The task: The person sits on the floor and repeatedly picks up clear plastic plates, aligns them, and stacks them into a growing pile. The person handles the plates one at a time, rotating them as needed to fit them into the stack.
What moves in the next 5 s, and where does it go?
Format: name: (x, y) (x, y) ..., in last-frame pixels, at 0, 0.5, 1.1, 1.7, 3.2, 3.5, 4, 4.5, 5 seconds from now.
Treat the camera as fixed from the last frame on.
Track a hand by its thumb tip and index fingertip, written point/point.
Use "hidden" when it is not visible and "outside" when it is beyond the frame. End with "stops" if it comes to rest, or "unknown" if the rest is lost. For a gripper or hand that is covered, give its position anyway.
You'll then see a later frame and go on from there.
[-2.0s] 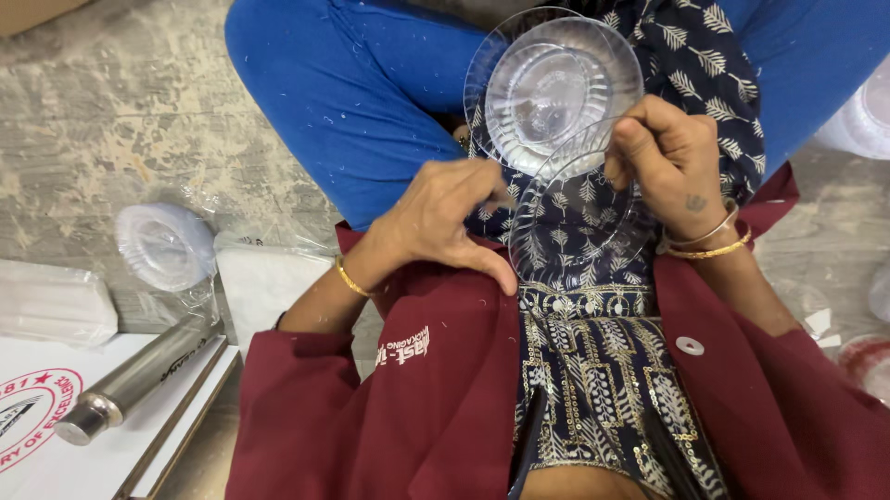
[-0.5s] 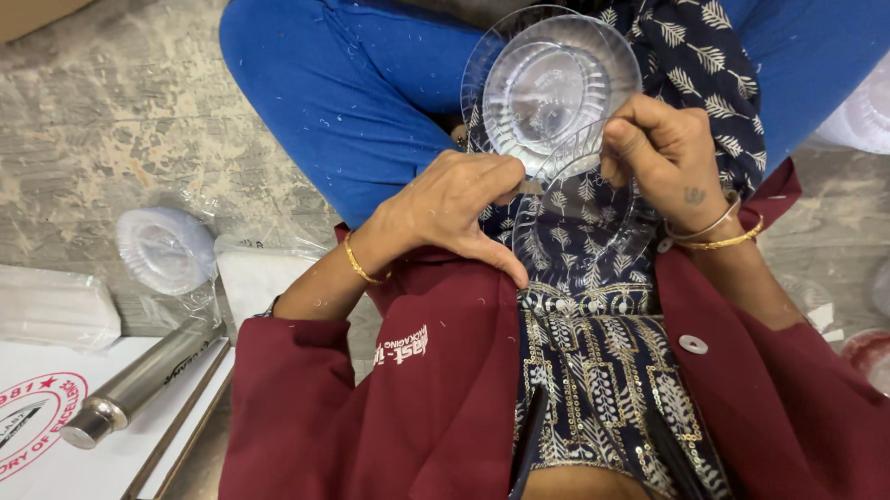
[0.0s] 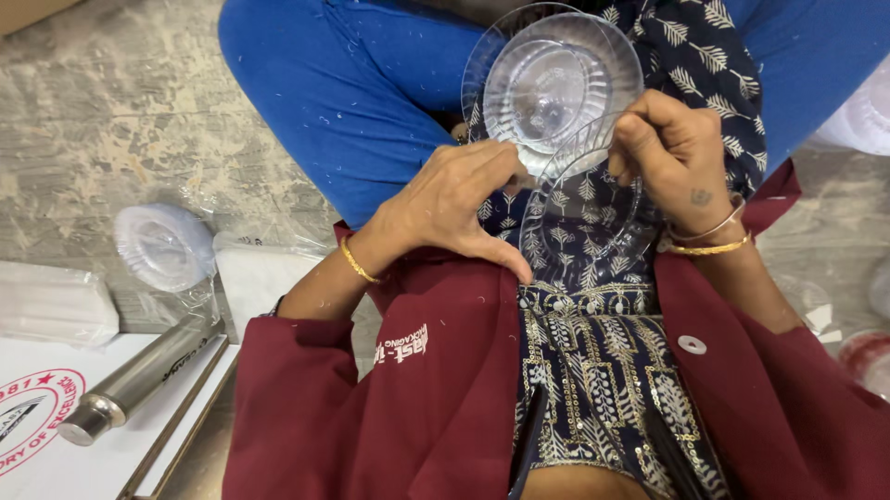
clear plastic plate: (592, 208) (591, 204) (575, 224) (599, 211) (592, 221) (580, 226) (576, 242) (586, 231) (587, 231)
left hand: (525, 277)/(510, 187) (525, 286)/(506, 221) (510, 292)/(489, 203) (536, 286)/(506, 238) (524, 290)/(499, 243) (516, 279)/(502, 189) (516, 289)/(494, 203) (519, 292)/(502, 234) (519, 286)/(514, 190)
right hand: (621, 115)/(620, 142) (614, 115)/(615, 144) (584, 135)/(594, 155) (614, 118)/(613, 141) (600, 128)/(606, 146) (587, 135)/(599, 151) (569, 156)/(583, 164) (587, 144)/(596, 159) (591, 139)/(602, 154)

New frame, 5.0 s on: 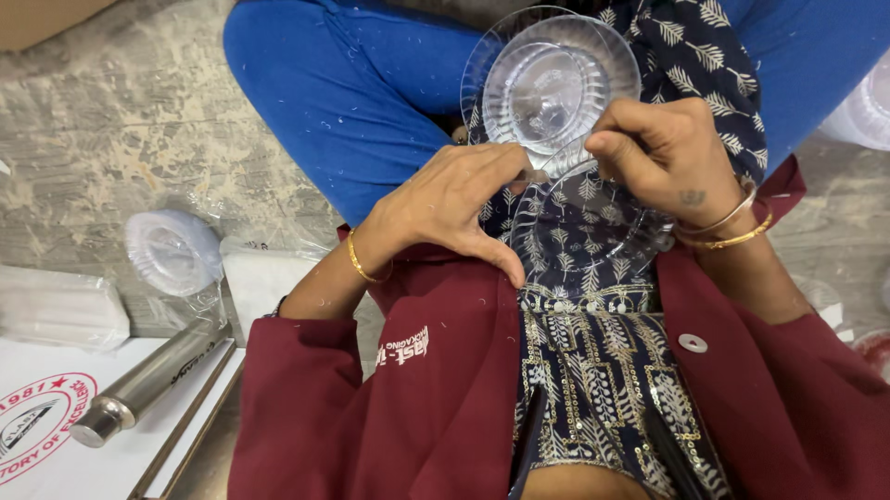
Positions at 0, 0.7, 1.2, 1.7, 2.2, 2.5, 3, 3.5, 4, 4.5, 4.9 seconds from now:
clear plastic plate: (587, 226) (584, 221) (540, 103) (551, 37) (736, 53) (820, 60) outside outside stops
clear plastic plate: (541, 86) (541, 86) (541, 86) (541, 86) (541, 86) (541, 86) (541, 86) (541, 86) (540, 85) (559, 128) (584, 73)
small blue-handled blade: (528, 178) (501, 181) (462, 160) (423, 139) (425, 148) (435, 153) (442, 152) (440, 154) (429, 152) (461, 137) (433, 122)
left hand: (519, 284)/(512, 187) (536, 192)/(524, 173) (424, 117)/(426, 119) (460, 105)/(423, 71) (468, 129)/(440, 86) (477, 138)/(452, 94) (484, 138)/(464, 101) (480, 139)/(461, 105) (468, 136)/(447, 103) (495, 126)/(484, 75) (463, 111)/(437, 47)
right hand: (589, 135)/(601, 150) (592, 132)/(603, 140) (587, 165)/(604, 71) (621, 129)/(617, 74) unknown

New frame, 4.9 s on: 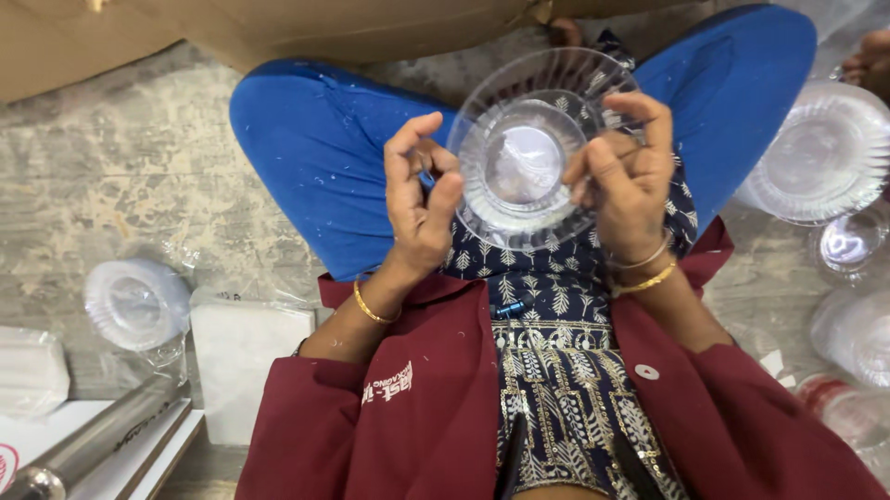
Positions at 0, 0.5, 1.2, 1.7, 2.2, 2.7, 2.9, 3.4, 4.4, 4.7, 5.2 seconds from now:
clear plastic plate: (548, 147) (569, 160) (582, 126) (584, 105) (541, 167) (551, 188) (557, 189) (563, 152) (583, 89) (747, 87) (821, 146)
small blue-handled blade: (426, 179) (436, 147) hidden hidden (442, 171) (458, 175) hidden hidden (491, 206) (463, 211) (461, 216)
left hand: (451, 172)/(431, 122) (456, 166)/(451, 110) (529, 238)/(488, 194) (539, 216)/(486, 192) (478, 165)/(465, 163) (486, 267)/(466, 172) (493, 267)/(460, 193) (510, 245)/(469, 193) (525, 193)/(518, 155) (498, 206)/(499, 186) (494, 211)/(495, 202)
right hand: (591, 142)/(608, 106) (613, 127)/(621, 97) (630, 108)/(643, 95) (631, 102)/(649, 96) (581, 142)/(606, 102) (590, 140)/(587, 118) (593, 137)/(594, 118) (613, 112)/(624, 102) (648, 102)/(655, 88) (851, 116)/(857, 106) (842, 166)/outside

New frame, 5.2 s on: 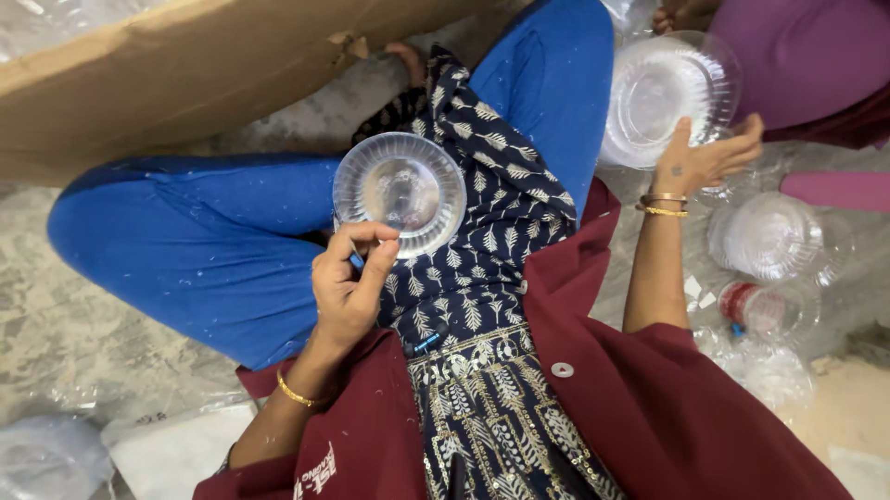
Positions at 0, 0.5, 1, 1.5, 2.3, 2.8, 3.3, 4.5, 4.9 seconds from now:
clear plastic plate: (399, 194) (399, 194) (402, 189) (416, 160) (387, 187) (393, 178) (426, 205) (458, 232) (452, 270)
small blue-handled blade: (356, 260) (323, 260) (299, 266) (279, 261) (301, 239) (320, 244) (306, 230) (395, 272) (379, 243)
left hand: (389, 244)/(387, 234) (355, 240)/(354, 232) (330, 242)/(330, 234) (313, 229)/(304, 222) (330, 204)/(293, 150) (340, 202)/(290, 151) (298, 212)/(299, 175) (423, 315)/(377, 279) (414, 341)/(368, 254)
right hand: (690, 102)/(777, 90) (617, 93)/(669, 55) (412, 173)/(412, 114) (453, 114)/(452, 89) (440, 141)/(435, 124) (453, 127)/(451, 119) (464, 146)/(453, 121) (485, 172)/(474, 153) (471, 204)/(455, 186)

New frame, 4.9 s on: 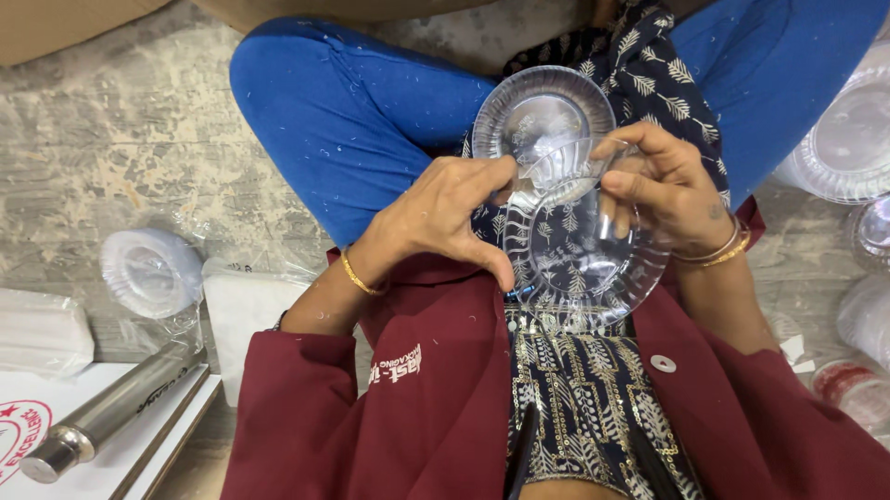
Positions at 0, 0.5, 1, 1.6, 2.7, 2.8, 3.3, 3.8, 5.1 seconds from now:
clear plastic plate: (584, 233) (598, 205) (582, 225) (591, 209) (596, 205) (591, 212) (584, 220) (601, 208) (578, 231)
small blue-handled blade: (512, 183) (511, 182) (510, 180) (498, 172) (496, 171) (496, 171) (515, 183) (510, 215) (506, 198)
left hand: (509, 288)/(496, 190) (518, 260)/(489, 215) (509, 278)/(494, 195) (516, 277)/(515, 158) (521, 272)/(505, 189) (513, 273)/(505, 172) (516, 281)/(498, 194) (521, 255)/(490, 212) (506, 292)/(492, 208)
right hand: (612, 177)/(602, 153) (631, 157)/(627, 135) (614, 172)/(608, 150) (626, 160)/(621, 134) (635, 156)/(634, 130) (625, 162)/(623, 137) (617, 168)/(613, 146) (634, 164)/(635, 142) (615, 185)/(613, 162)

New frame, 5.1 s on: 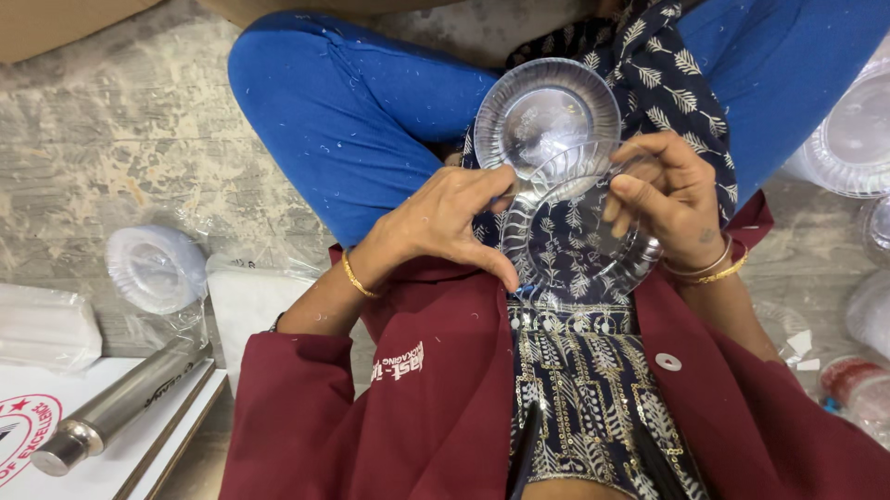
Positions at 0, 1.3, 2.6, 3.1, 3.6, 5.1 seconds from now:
clear plastic plate: (583, 226) (588, 231) (595, 238) (576, 255) (574, 265) (604, 229)
small blue-handled blade: (509, 193) (508, 162) (515, 183) (552, 174) (542, 196) (530, 195)
left hand: (510, 289)/(495, 204) (522, 183)/(531, 158) (527, 275)/(517, 186) (546, 270)/(546, 176) (545, 236)/(533, 201) (554, 208)/(550, 181)
right hand: (620, 179)/(619, 155) (587, 148)/(595, 146) (614, 150)/(615, 158) (591, 165)/(593, 163) (581, 179)/(588, 176) (636, 151)/(629, 136)

